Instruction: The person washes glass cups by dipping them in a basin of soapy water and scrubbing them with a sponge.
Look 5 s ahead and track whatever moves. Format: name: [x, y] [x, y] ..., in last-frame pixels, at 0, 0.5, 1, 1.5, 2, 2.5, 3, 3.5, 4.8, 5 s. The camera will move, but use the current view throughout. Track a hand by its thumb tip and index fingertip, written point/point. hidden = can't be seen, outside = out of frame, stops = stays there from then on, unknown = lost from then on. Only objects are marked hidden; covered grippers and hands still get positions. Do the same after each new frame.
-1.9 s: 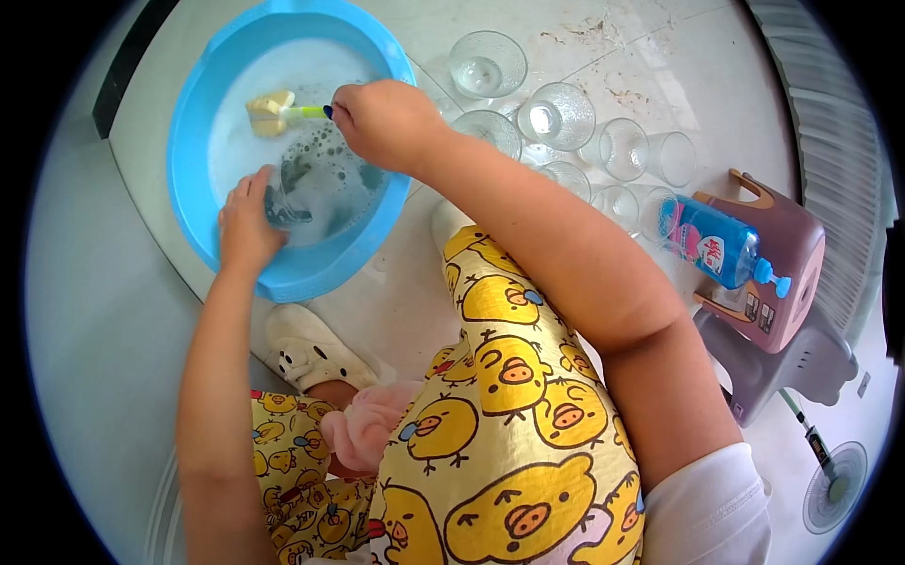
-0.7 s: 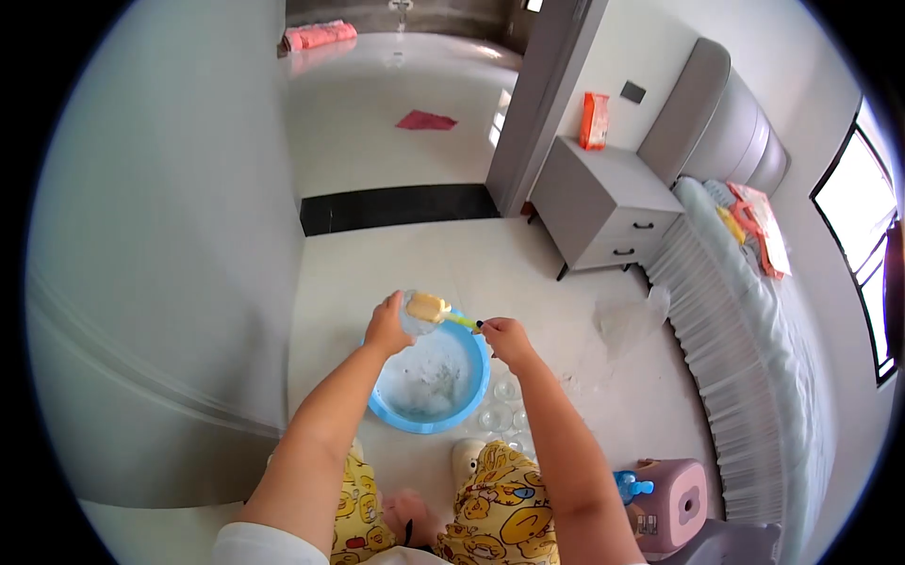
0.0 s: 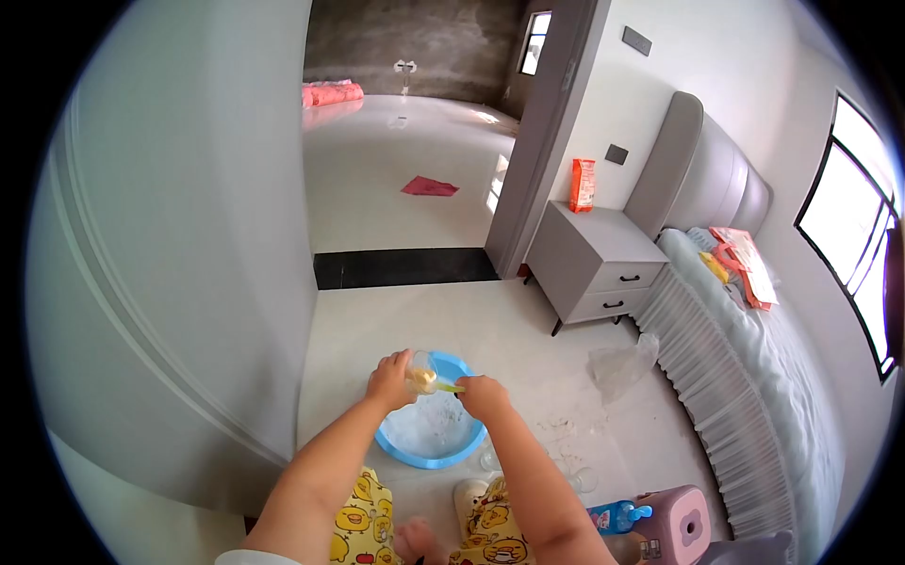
clear glass cup: [417, 374] [420, 368] [439, 378] [428, 381] [426, 383] [422, 391] [412, 382] stops
yellow sponge brush with green handle: [437, 384] [445, 376] [457, 386] [442, 391] [442, 387] [440, 392] [433, 390] [429, 385] [431, 384] [425, 390]
left hand: [413, 396]/[410, 354] [425, 394]/[415, 349] [435, 404]/[430, 358] [424, 407]/[416, 361] [419, 410]/[418, 364] [416, 413]/[421, 374] [414, 405]/[403, 364] stops
right hand: [459, 396]/[459, 388] [469, 387]/[466, 378] [478, 393]/[480, 392] [458, 398]/[463, 401] [458, 392]/[469, 402] [456, 397]/[463, 390] [448, 395]/[457, 394] [451, 386]/[465, 391] [455, 383]/[459, 387] [446, 391]/[445, 390]

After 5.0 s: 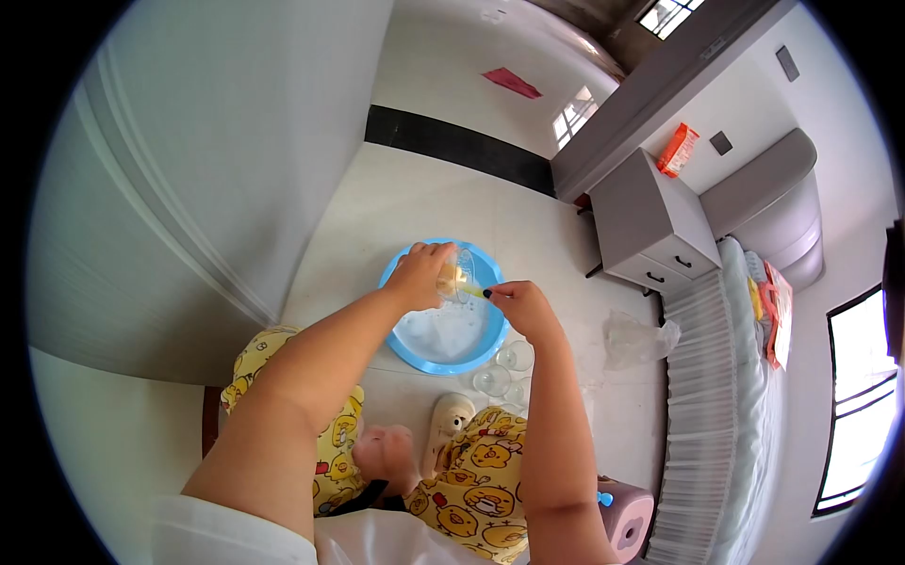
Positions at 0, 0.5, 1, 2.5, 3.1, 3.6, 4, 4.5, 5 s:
clear glass cup: [452, 275] [449, 280] [454, 282] [478, 285] [475, 281] [473, 280] [472, 278] stops
yellow sponge brush with green handle: [465, 287] [463, 294] [474, 290] [505, 273] [500, 279] [500, 283] [504, 286] [505, 283] [508, 277]
left hand: [437, 301]/[454, 252] [432, 304]/[450, 255] [434, 307]/[456, 257] [458, 310]/[476, 259] [455, 304]/[471, 250] [454, 305]/[471, 252] [456, 304]/[468, 249] stops
right hand: [491, 297]/[487, 295] [494, 299]/[494, 297] [500, 298]/[503, 297] [514, 265]/[504, 267] [508, 272]/[498, 273] [506, 274]/[498, 280] [513, 277]/[503, 282] [511, 277]/[502, 280] [523, 270]/[514, 275]

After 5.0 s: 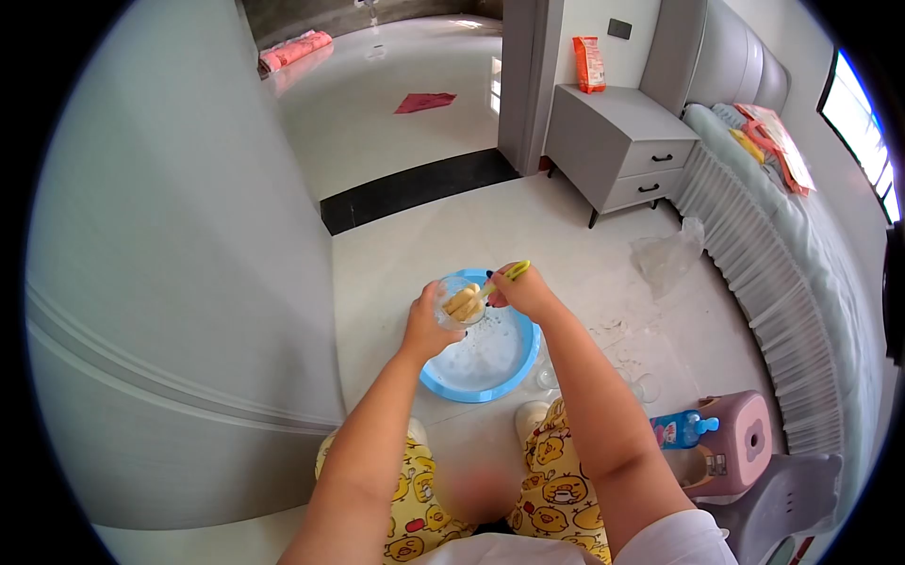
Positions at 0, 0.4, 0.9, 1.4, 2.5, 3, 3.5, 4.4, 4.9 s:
yellow sponge brush with green handle: [485, 290] [471, 301] [476, 289] [477, 294] [462, 296] [480, 277] [478, 280] [476, 287] [458, 291]
right hand: [493, 276]/[490, 285] [471, 290]/[469, 298] [475, 279]/[473, 285] [481, 286]/[479, 292] [463, 290]/[458, 298] [492, 265]/[484, 274] [492, 280]/[484, 276] [486, 272]/[478, 280] [465, 278]/[457, 288]

